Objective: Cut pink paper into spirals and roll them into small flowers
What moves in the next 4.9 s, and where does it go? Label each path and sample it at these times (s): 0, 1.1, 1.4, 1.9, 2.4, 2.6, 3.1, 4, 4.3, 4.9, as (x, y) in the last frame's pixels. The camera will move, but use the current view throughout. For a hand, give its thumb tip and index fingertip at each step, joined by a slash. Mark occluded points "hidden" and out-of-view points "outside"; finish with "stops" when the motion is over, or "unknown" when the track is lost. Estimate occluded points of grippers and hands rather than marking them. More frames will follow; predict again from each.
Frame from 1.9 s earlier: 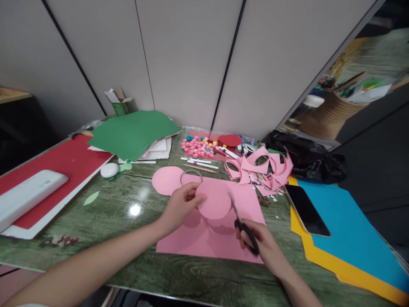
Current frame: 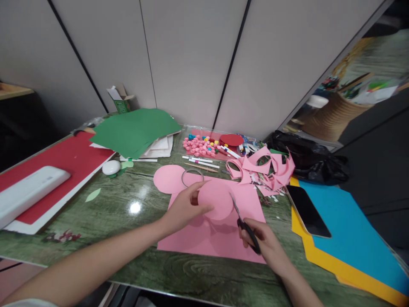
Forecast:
left hand: (213, 205)/(211, 184) (209, 207)/(214, 189) (207, 206)/(213, 190) (208, 201)/(209, 188) (208, 205)/(211, 190) (208, 205)/(210, 188) (206, 201)/(207, 186) (206, 204)/(211, 185) (205, 202)/(209, 183) (208, 205)/(213, 186)

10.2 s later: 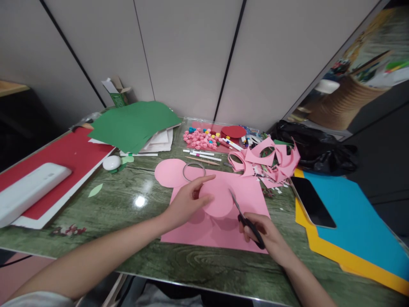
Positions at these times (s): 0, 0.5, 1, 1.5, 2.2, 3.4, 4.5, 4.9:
right hand: (241, 226)/(243, 233) (240, 226)/(245, 234) (239, 227)/(246, 237) (242, 229)/(245, 236) (239, 229)/(247, 238) stops

